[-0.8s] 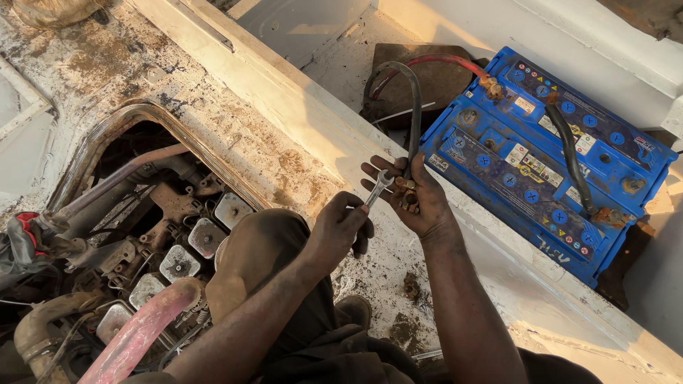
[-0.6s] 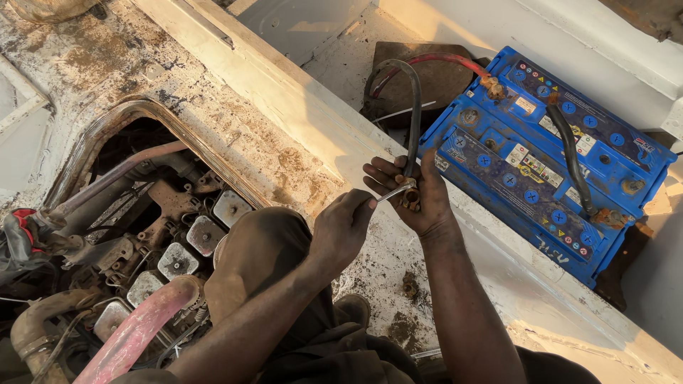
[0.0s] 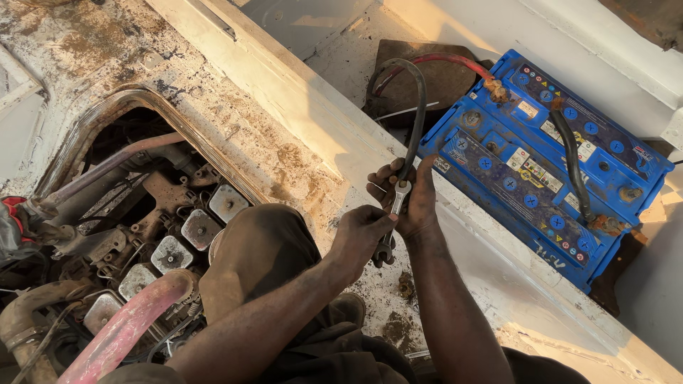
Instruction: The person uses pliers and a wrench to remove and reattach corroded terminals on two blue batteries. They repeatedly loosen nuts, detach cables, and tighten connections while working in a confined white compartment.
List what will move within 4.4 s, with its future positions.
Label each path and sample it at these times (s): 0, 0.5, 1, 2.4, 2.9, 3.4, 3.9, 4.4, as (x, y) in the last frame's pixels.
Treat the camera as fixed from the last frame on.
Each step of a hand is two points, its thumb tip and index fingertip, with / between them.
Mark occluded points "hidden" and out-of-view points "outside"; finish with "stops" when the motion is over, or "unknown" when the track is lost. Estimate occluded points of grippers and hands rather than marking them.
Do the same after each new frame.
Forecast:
silver open-end wrench: (393, 217) (393, 218) (357, 172) (383, 214) (392, 214) (427, 212) (385, 180) (394, 167)
left hand: (395, 216)/(393, 224) (396, 220)/(390, 219) (356, 162)/(330, 146) (380, 212)/(377, 228) (390, 216)/(402, 232) (423, 222)/(413, 227) (384, 180)/(368, 178) (394, 167)/(373, 156)
right hand: (437, 156)/(395, 168) (440, 155)/(399, 169) (436, 157)/(400, 170) (439, 159)/(396, 173) (427, 166)/(393, 178) (423, 162)/(397, 165) (448, 157)/(399, 159) (447, 156)/(397, 164)

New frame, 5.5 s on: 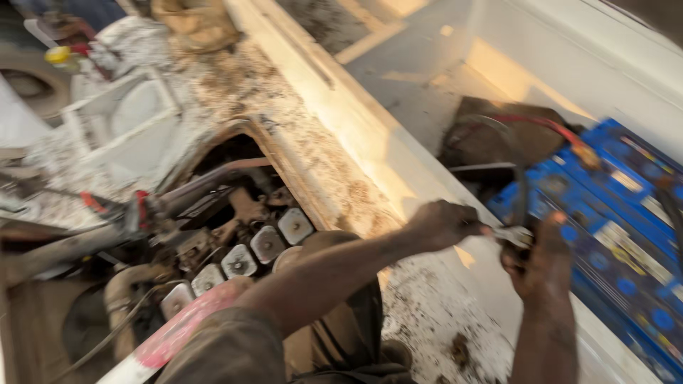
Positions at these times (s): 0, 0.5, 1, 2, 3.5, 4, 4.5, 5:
silver open-end wrench: (491, 231) (506, 236) (504, 235) (568, 237) (526, 219) (519, 233) (521, 239) (516, 229)
black battery cable with terminal clamp: (516, 160) (525, 159) (535, 164) (558, 161) (564, 162) (552, 165) stops
left hand: (496, 234)/(477, 229) (511, 233)/(488, 245) (505, 232)/(473, 242) (569, 242)/(573, 263) (536, 215)/(515, 213) (525, 235)/(494, 246) (531, 240)/(510, 258) (525, 223)/(516, 217)
right hand: (567, 216)/(516, 231) (568, 205)/(524, 221) (561, 207)/(521, 219) (598, 214)/(535, 208) (619, 212)/(538, 209) (611, 214)/(523, 208) (604, 210)/(525, 203) (586, 206)/(525, 199)

